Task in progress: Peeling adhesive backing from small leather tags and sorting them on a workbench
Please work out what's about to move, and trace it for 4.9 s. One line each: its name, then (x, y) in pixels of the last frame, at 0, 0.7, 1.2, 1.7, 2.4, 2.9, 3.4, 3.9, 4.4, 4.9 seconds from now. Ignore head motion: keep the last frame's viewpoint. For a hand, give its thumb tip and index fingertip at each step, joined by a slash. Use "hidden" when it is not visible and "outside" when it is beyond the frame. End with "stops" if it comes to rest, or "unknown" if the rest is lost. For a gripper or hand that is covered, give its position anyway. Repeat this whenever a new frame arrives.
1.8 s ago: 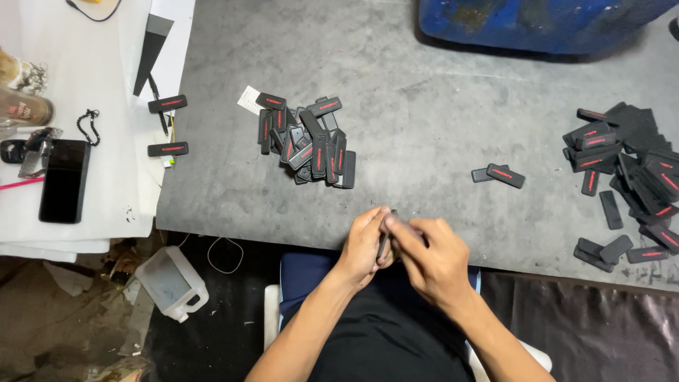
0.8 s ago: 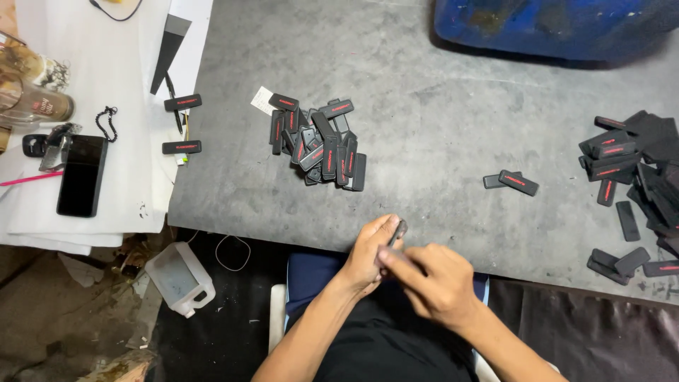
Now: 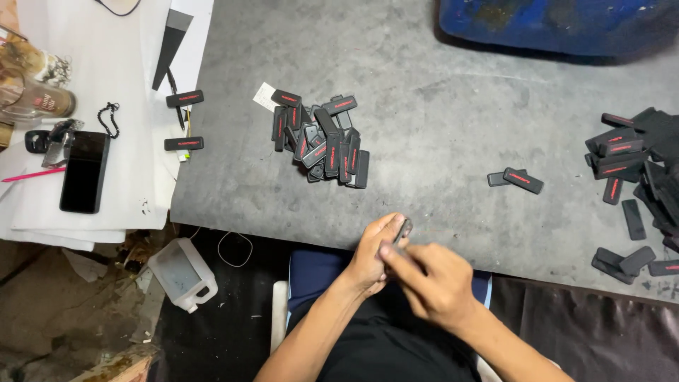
black leather tag with red logo: (397, 239) (392, 253) (393, 241) (392, 238) (392, 251) (396, 253) (389, 249) (394, 235) (397, 250) (396, 255)
brown sandpaper strip: (404, 257) (416, 239) (401, 262) (397, 260) (410, 240) (420, 228) (442, 197) (434, 242) (416, 241) (413, 243)
left hand: (402, 215)/(400, 237) (402, 220)/(401, 242) (397, 217)/(403, 237) (395, 214)/(398, 234) (397, 217)/(399, 240) (403, 217)/(405, 239) (389, 215)/(400, 236) (399, 233)/(403, 231) (415, 252)/(415, 254) (414, 255)/(416, 259)
right hand: (403, 269)/(386, 251) (416, 249)/(398, 233) (408, 276)/(387, 260) (404, 272)/(383, 259) (412, 253)/(395, 236) (417, 245)/(406, 224) (449, 208)/(437, 189) (438, 255)/(430, 232) (428, 256)/(416, 233) (425, 257)/(413, 236)

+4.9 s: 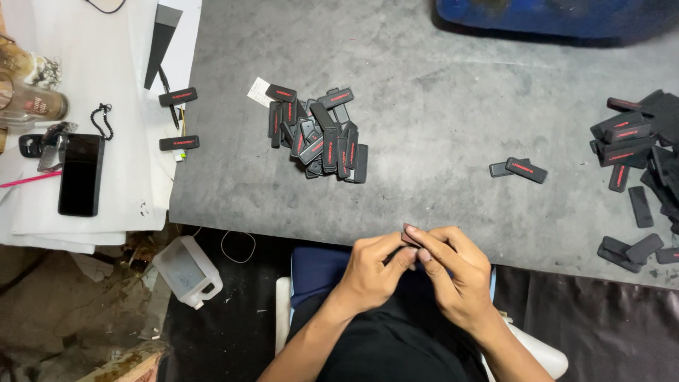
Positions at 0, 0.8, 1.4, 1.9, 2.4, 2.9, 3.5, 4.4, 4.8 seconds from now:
black leather tag with red logo: (396, 250) (388, 246) (391, 248) (384, 255) (390, 257) (395, 262) (391, 257) (384, 254) (383, 255)
brown sandpaper strip: (413, 238) (408, 234) (410, 233) (410, 237) (407, 231) (412, 240) (431, 235) (410, 231) (404, 252)
left hand: (414, 250)/(416, 253) (405, 241)/(410, 242) (409, 243)/(409, 252) (386, 231)/(399, 242) (389, 245)/(392, 258) (395, 254)/(413, 252) (410, 259)/(409, 264) (385, 222)/(390, 247) (387, 227)/(387, 249)
right hand: (425, 252)/(412, 230) (419, 252)/(409, 228) (420, 251)/(410, 228) (409, 253)/(400, 234) (419, 243)/(404, 225) (415, 254)/(400, 238) (411, 252)/(412, 213) (404, 242)/(395, 223) (401, 263)/(389, 244)

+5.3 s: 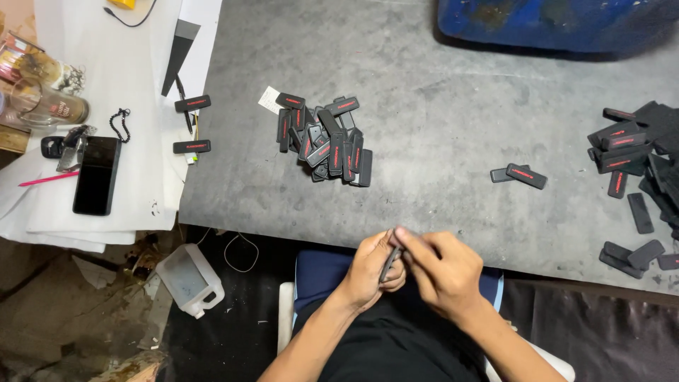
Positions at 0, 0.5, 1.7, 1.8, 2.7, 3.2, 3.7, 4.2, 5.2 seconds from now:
black leather tag with red logo: (388, 263) (392, 255) (389, 253) (387, 264) (384, 268) (378, 270) (385, 273) (390, 256) (392, 243)
brown sandpaper strip: (415, 240) (399, 275) (395, 279) (418, 244) (412, 240) (406, 258) (404, 257) (388, 278) (436, 270)
right hand: (411, 249)/(402, 232) (399, 290)/(383, 270) (398, 293)/(377, 275) (421, 252)/(404, 236) (410, 250)/(400, 233) (402, 271)/(391, 252) (412, 264)/(408, 243) (391, 298)/(375, 277) (441, 283)/(434, 259)

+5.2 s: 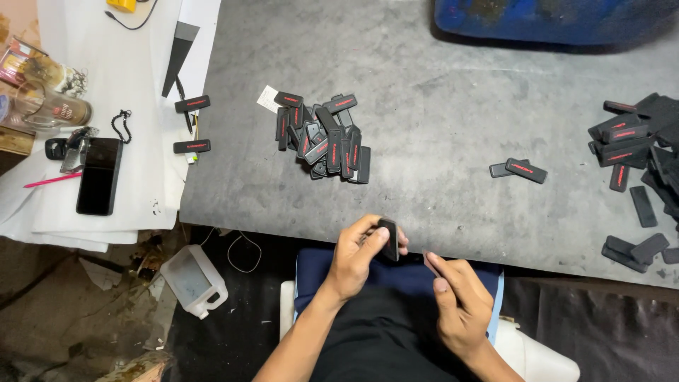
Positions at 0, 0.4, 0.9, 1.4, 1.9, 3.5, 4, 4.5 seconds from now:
black leather tag with red logo: (389, 240) (393, 250) (387, 252) (388, 258) (384, 257) (386, 239) stops
brown sandpaper strip: (434, 266) (420, 251) (412, 251) (408, 249) (407, 250) hidden hidden hidden
left hand: (388, 231)/(398, 238) (410, 252)/(413, 249) (408, 252)/(409, 252) (410, 257)/(413, 260) (402, 254)/(405, 259) (404, 241)/(396, 236) (405, 243)/(401, 241) (400, 244)/(396, 237)
right hand: (440, 280)/(432, 256) (431, 265)/(423, 243) (424, 263)/(414, 242) (420, 263)/(410, 241) (421, 267)/(409, 246) unknown

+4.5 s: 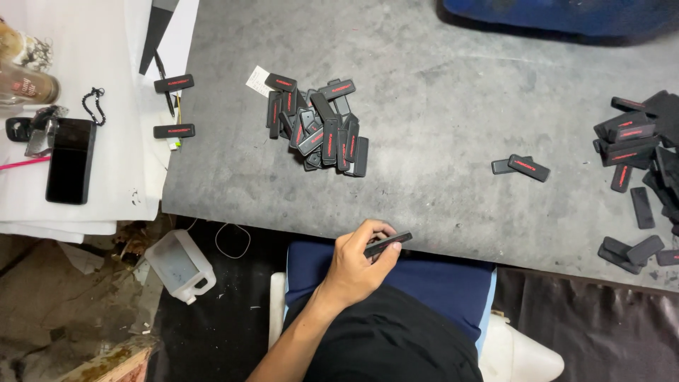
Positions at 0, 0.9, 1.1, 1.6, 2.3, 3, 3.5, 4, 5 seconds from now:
black leather tag with red logo: (388, 244) (400, 248) (400, 257) (413, 249) (375, 163) (332, 129) stops
brown sandpaper strip: hidden (463, 243) (459, 240) (474, 234) (434, 158) (455, 207) (528, 173) (466, 228) (431, 231)
black leather tag with red logo: (528, 168) (528, 168) (528, 168) (528, 168) (528, 168) (528, 168) (510, 162) (431, 216) (396, 249)
left hand: (397, 244)/(393, 237) (404, 251)/(406, 239) (412, 266)/(417, 241) (399, 261)/(396, 239) (297, 207)/(301, 228) (350, 211)/(337, 225) (375, 219)/(379, 211) (414, 199)/(427, 203) (401, 209)/(408, 235)

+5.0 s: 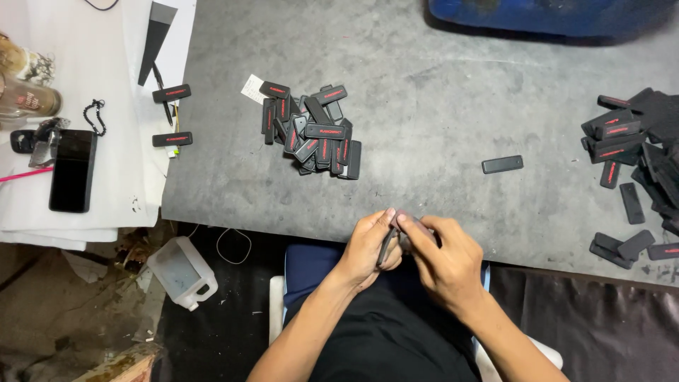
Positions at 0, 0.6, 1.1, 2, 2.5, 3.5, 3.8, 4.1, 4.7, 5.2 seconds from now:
brown sandpaper strip: (418, 227) (409, 236) (414, 229) (400, 239) (381, 258) (399, 228) (399, 227) (397, 229) (421, 211) (402, 239)
black leather tag with red logo: (385, 246) (384, 247) (381, 247) (378, 244) (375, 231) (371, 251) (370, 250) (370, 252) (371, 245) (377, 240)
left hand: (391, 208)/(398, 233) (393, 209)/(400, 234) (392, 208)/(394, 233) (387, 209)/(390, 235) (383, 204)/(385, 231) (382, 212)/(385, 235) (380, 210)/(389, 232) (378, 212)/(389, 233) (371, 213)/(380, 224) (397, 239)/(399, 238)
right hand: (413, 245)/(398, 226) (410, 246)/(392, 231) (414, 245)/(394, 231) (400, 254)/(379, 238) (391, 265)/(370, 251) (403, 245)/(386, 230) (401, 246)/(385, 227) (400, 249)/(382, 230) (428, 223)/(418, 206) (413, 253)/(404, 233)

